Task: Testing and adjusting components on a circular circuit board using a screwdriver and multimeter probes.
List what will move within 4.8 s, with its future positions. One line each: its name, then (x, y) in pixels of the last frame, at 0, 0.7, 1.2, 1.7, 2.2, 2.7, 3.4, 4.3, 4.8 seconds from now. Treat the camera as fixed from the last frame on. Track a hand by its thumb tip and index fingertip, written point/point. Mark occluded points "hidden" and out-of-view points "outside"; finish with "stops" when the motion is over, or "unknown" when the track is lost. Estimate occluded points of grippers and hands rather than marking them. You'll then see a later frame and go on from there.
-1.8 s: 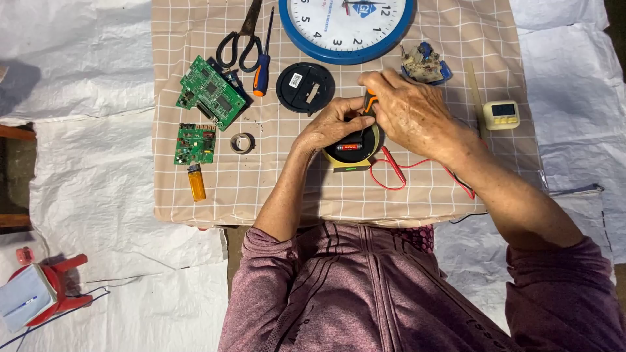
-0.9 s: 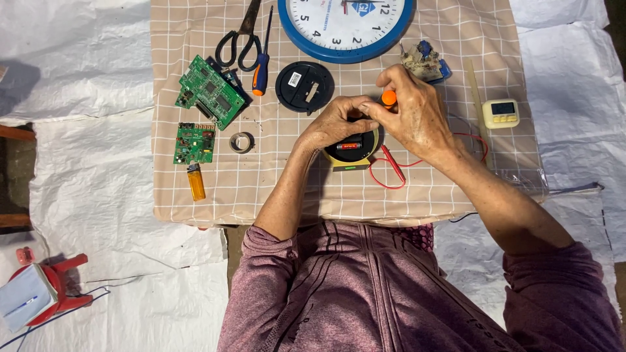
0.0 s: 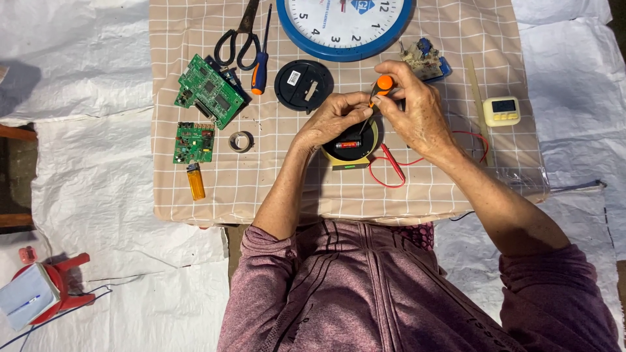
left hand: (371, 111)/(378, 116) (376, 118)/(376, 106) (353, 102)/(359, 87) (350, 106)/(355, 98) stops
right hand: (378, 99)/(376, 70) (373, 98)/(374, 76) (377, 94)/(375, 72) (374, 95)/(372, 74) (371, 95)/(370, 76) stops

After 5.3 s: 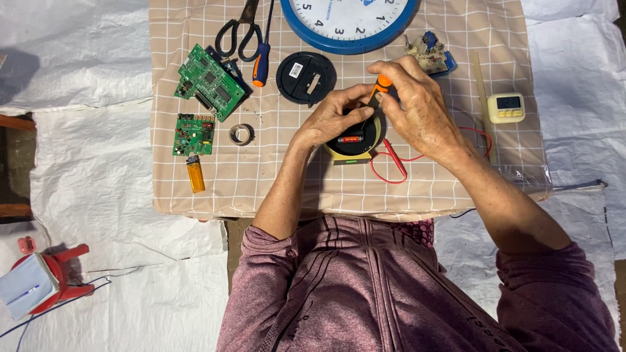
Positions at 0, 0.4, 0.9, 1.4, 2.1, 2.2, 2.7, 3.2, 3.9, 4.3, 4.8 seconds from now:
left hand: (373, 110)/(385, 93) (378, 112)/(386, 105) (374, 109)/(375, 110) (369, 106)/(379, 101) (379, 105)/(387, 97) (378, 107)/(386, 98) (379, 108)/(384, 100) (381, 109)/(384, 104) (379, 112)/(382, 107) (382, 108)/(387, 106) (378, 107)/(386, 102)
right hand: (385, 95)/(373, 66) (372, 88)/(385, 72) (372, 88)/(374, 70) (377, 84)/(370, 73) (375, 80)/(380, 76) (374, 84)/(379, 80) (367, 84)/(383, 75) (374, 83)/(385, 78) (369, 86)/(384, 82) (370, 84)/(383, 80) (371, 95)/(379, 88)

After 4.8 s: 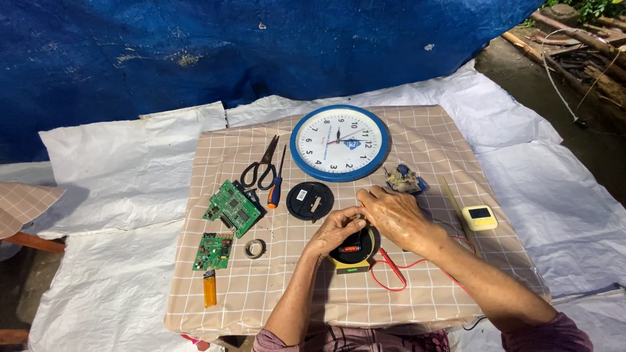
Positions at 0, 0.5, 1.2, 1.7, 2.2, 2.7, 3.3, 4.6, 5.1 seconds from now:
right hand: (360, 212)/(366, 207) (363, 212)/(362, 203) (366, 208)/(357, 198) (357, 211)/(359, 198) (362, 207)/(367, 200) (363, 210)/(363, 202) (354, 212)/(364, 201) (358, 213)/(366, 207) (357, 215)/(356, 199)

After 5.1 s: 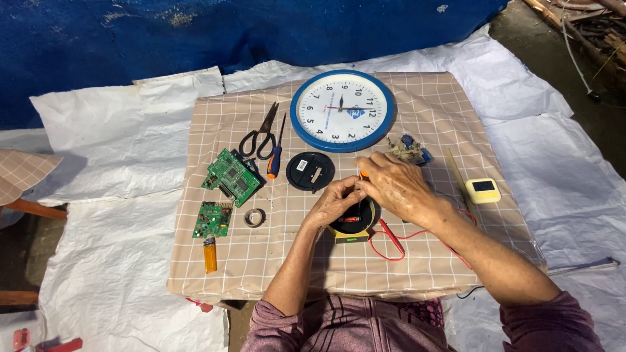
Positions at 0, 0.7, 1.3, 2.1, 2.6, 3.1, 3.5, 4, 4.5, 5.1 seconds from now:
left hand: (366, 192)/(370, 190) (370, 196)/(374, 190) (366, 197)/(369, 191) (366, 195)/(370, 195) (366, 197)/(370, 196) (363, 193)/(370, 190) (364, 193)/(363, 199) (365, 195)/(367, 195) (363, 198)/(369, 194) (352, 197)/(365, 178)
right hand: (359, 184)/(358, 168) (367, 182)/(372, 174) (362, 183)/(368, 175) (349, 182)/(369, 167) (347, 184)/(366, 165) (373, 180)/(354, 170) (368, 182)/(355, 167) (362, 186)/(358, 166) (360, 183)/(371, 174) (364, 178)/(374, 171)

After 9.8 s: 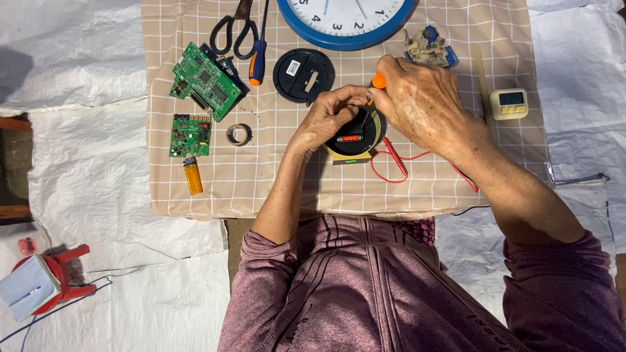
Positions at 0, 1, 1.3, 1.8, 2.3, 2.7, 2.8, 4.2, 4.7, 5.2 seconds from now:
left hand: (352, 113)/(374, 95) (353, 113)/(374, 95) (353, 113)/(374, 95) (352, 114)/(374, 96) (348, 115)/(368, 98) (373, 105)/(383, 96) (377, 103)/(384, 104) (374, 107)/(386, 102) (369, 109)/(382, 103) (373, 105)/(384, 97)
right hand: (374, 87)/(390, 81) (376, 85)/(390, 81) (374, 87)/(389, 81) (376, 85)/(390, 81) (375, 86)/(389, 82) (373, 92)/(382, 84) (383, 93)/(376, 81) (379, 86)/(375, 74) (384, 93)/(363, 91) (364, 92)/(378, 73)

